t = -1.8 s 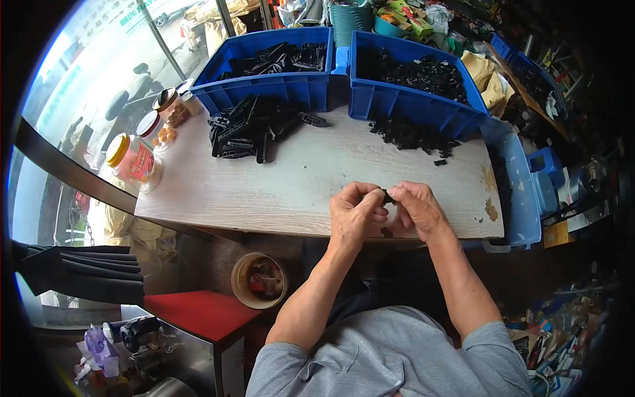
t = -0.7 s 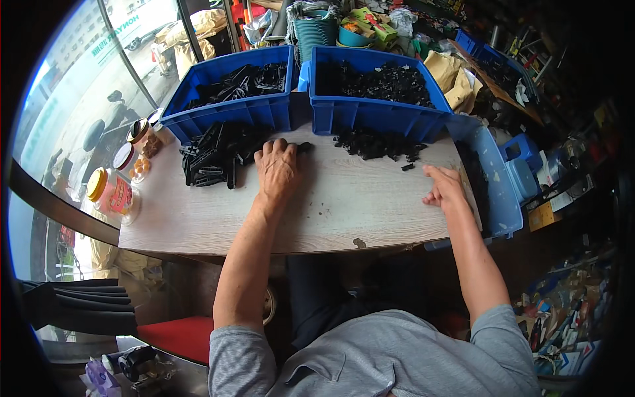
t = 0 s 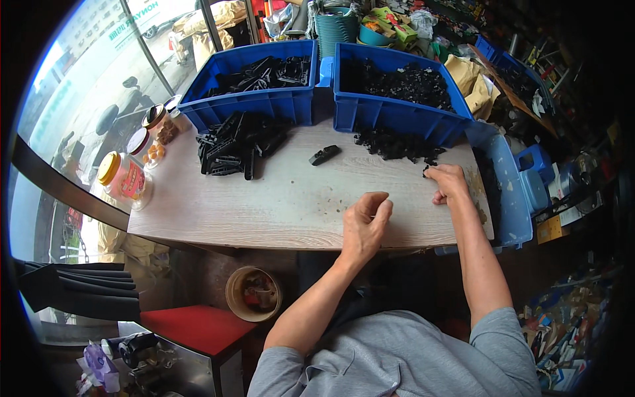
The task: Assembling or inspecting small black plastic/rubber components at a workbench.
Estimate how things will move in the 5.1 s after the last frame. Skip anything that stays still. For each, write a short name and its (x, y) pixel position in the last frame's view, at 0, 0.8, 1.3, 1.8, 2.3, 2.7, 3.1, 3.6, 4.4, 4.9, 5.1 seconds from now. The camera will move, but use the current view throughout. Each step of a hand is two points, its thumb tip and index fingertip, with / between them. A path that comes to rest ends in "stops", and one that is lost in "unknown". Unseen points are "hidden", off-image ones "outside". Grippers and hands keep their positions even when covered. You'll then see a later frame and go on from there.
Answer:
black oblong plastic housing: (324, 155) (324, 155) (324, 155) (324, 155) (324, 155) (326, 152) (382, 192) (386, 195) (392, 196) hidden hidden
black oblong plastic housing: hidden hidden hidden hidden hidden hidden hidden hidden hidden (301, 144) (314, 152)
small black clip: (426, 172) (422, 170) (417, 168) (393, 181) (386, 190) (387, 191) (395, 186) hidden hidden hidden hidden
left hand: (389, 204)/(386, 197) (397, 204)/(395, 200) (400, 197)/(397, 197) (390, 179)/(393, 179) (384, 185)/(383, 184) (324, 160)/(318, 152) (383, 196)/(381, 186) (386, 190)/(387, 190) (384, 191)/(376, 187) (296, 156)/(298, 148) (310, 169)/(317, 157)
right hand: (427, 172)/(428, 175) (422, 172)/(423, 173) (420, 173)/(422, 172) (396, 184)/(396, 188) (390, 191)/(390, 194) (396, 186)/(395, 188) (403, 181)/(400, 181) (394, 186)/(393, 185) (397, 188)/(401, 201) (475, 171)/(470, 175) (448, 168)/(449, 169)

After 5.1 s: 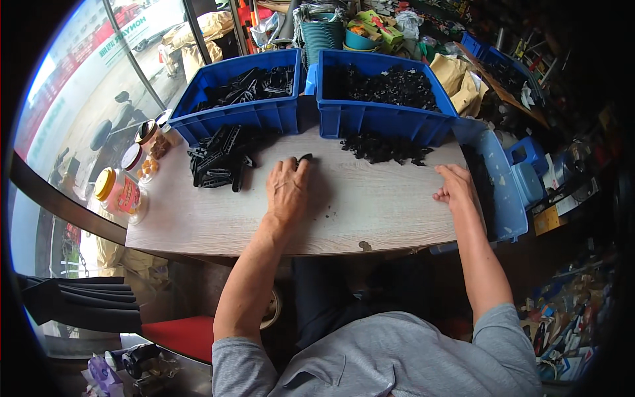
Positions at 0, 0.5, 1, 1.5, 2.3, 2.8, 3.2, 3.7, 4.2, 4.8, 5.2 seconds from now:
black oblong plastic housing: (303, 160) (311, 176) (311, 176) (311, 176) (346, 192) (363, 205) (370, 201) (375, 205) hidden hidden hidden
black oblong plastic housing: (237, 178) (237, 178) (237, 178) (237, 178) (237, 178) (237, 178) (237, 178) (237, 178) (237, 178) (237, 178) (289, 164)
small black clip: hidden (422, 164) (389, 196) (376, 196) (380, 189) (373, 196) hidden hidden hidden hidden hidden
left hand: (299, 177)/(305, 164) (328, 193)/(331, 182) (387, 200)/(385, 187) (367, 189)/(371, 191) (351, 196)/(345, 190) (376, 204)/(372, 198) (367, 196)/(368, 197) (366, 201)/(363, 197) (250, 192)/(248, 175) (275, 189)/(274, 174) (293, 174)/(290, 161)
right hand: (437, 167)/(438, 168) (423, 168)/(425, 166) (394, 193)/(395, 201) (385, 195)/(382, 193) (390, 188)/(388, 187) (378, 197)/(378, 194) (378, 191)/(378, 197) (380, 195)/(387, 208) (468, 164)/(463, 175) (429, 160)/(432, 157) (427, 163)/(429, 160)

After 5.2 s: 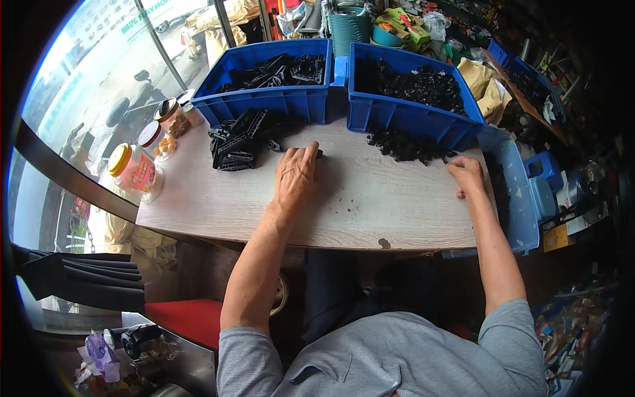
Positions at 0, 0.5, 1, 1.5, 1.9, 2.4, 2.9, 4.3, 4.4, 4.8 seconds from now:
black oblong plastic housing: (314, 154) (313, 166) (313, 166) (313, 166) (319, 165) (380, 201) (386, 200) (421, 187) (451, 178) hidden
black oblong plastic housing: hidden hidden hidden hidden hidden hidden hidden hidden (271, 152) (321, 177)
small black clip: (446, 161) (431, 181) (396, 196) (388, 197) (389, 193) (390, 194) hidden hidden hidden hidden
left hand: (316, 164)/(315, 151) (359, 187)/(356, 173) (388, 196)/(389, 195) (381, 192)/(382, 193) (316, 172)/(309, 163) (388, 206)/(384, 197) (384, 194)/(384, 198) (251, 147)/(248, 137) (268, 159)/(270, 146) (321, 191)/(325, 171)
right hand: (449, 166)/(452, 164) (441, 181)/(441, 188) (403, 191)/(400, 201) (391, 196)/(393, 194) (397, 191)/(397, 192) (396, 190)/(395, 189) (390, 192)/(391, 191) (433, 181)/(434, 197) (462, 174)/(459, 191) (478, 166)/(477, 170)

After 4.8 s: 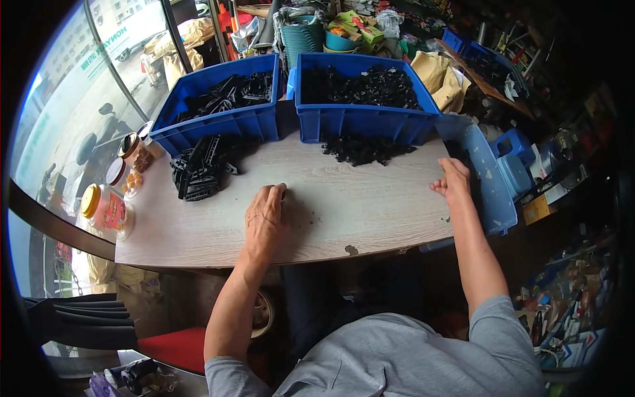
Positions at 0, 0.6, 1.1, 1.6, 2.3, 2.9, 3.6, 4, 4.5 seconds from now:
black oblong plastic housing: (282, 194) (289, 194) (289, 196) (289, 196) (289, 196) (292, 193) (340, 213) (348, 211) (348, 212)
small black clip: hidden (409, 149) (411, 162) (363, 196) (358, 199) (350, 207) (349, 208) hidden hidden
left hand: (284, 207)/(284, 187) (290, 199)/(282, 188) (287, 204)/(284, 197) (364, 199)/(362, 191) (351, 199)/(353, 201) (288, 196)/(279, 185) (349, 215)/(344, 207) (343, 206)/(344, 208) (337, 208)/(340, 210)
right hand: (441, 157)/(440, 161) (412, 154)/(413, 149) (415, 164)/(416, 165) (371, 198)/(370, 199) (362, 200)/(361, 198) (359, 205)/(360, 207) (354, 206)/(354, 204) (353, 205)/(353, 202) (347, 204)/(356, 217)

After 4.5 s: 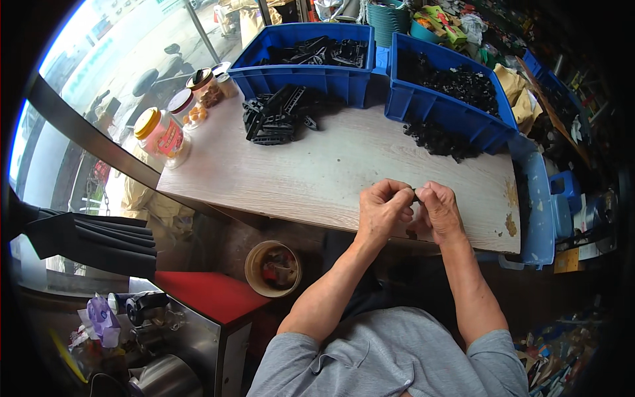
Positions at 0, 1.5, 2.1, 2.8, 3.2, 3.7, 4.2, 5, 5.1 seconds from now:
black oblong plastic housing: hidden hidden (300, 160) (318, 168) (316, 169) (316, 169) (316, 169) (390, 189) (397, 196)
small black clip: hidden hidden hidden (462, 163) (453, 176) (424, 196) (412, 192) (411, 184) (409, 189)
left hand: (409, 189)/(410, 192) (288, 140)/(283, 136) (299, 171)/(300, 162) (313, 176)/(311, 161) (357, 187)/(351, 172) (417, 190)/(417, 187) (410, 183)/(409, 185) (393, 195)/(389, 186) (404, 198)/(400, 189)
right hand: (419, 187)/(423, 203) (492, 171)/(490, 179) (456, 162)/(460, 165) (464, 164)/(464, 168) (460, 174)/(457, 182) (431, 187)/(429, 202) (419, 190)/(420, 191) (418, 186)/(416, 183) (418, 186)/(416, 184)

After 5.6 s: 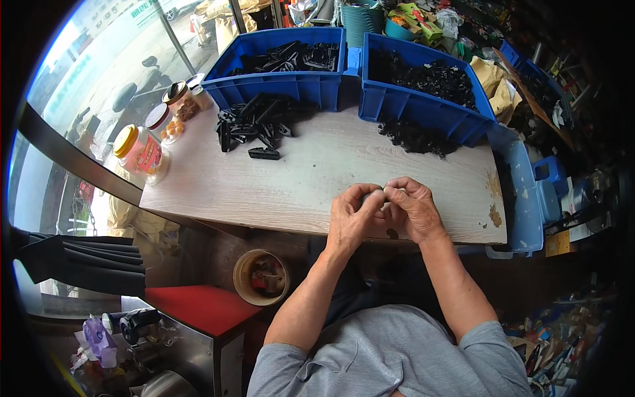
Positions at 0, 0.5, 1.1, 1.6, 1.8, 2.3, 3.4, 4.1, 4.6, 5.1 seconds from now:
black oblong plastic housing: (382, 196) (375, 200) (456, 168) hidden hidden hidden hidden hidden hidden hidden
black oblong plastic housing: (264, 154) (264, 154) (260, 156) (289, 157) (295, 156) (289, 163) (289, 163) (308, 169) (374, 194) (375, 199)
small black clip: hidden hidden hidden hidden (437, 154) (442, 160) (397, 189) (398, 188) (392, 188) (386, 192)
left hand: (383, 194)/(380, 193) (370, 191)/(371, 193) (273, 153)/(261, 149) (287, 161)/(284, 156) (288, 156)/(284, 155) (348, 190)/(346, 182) (387, 182)/(382, 177) (310, 177)/(303, 167) (378, 198)/(372, 189) (387, 198)/(383, 193)
right hand: (388, 192)/(387, 188) (379, 189)/(383, 201) (467, 169)/(458, 180) (450, 156)/(452, 162) (438, 153)/(441, 159) (445, 160)/(444, 165) (405, 188)/(405, 187) (407, 184)/(407, 186) (400, 186)/(397, 188) (392, 191)/(390, 189)

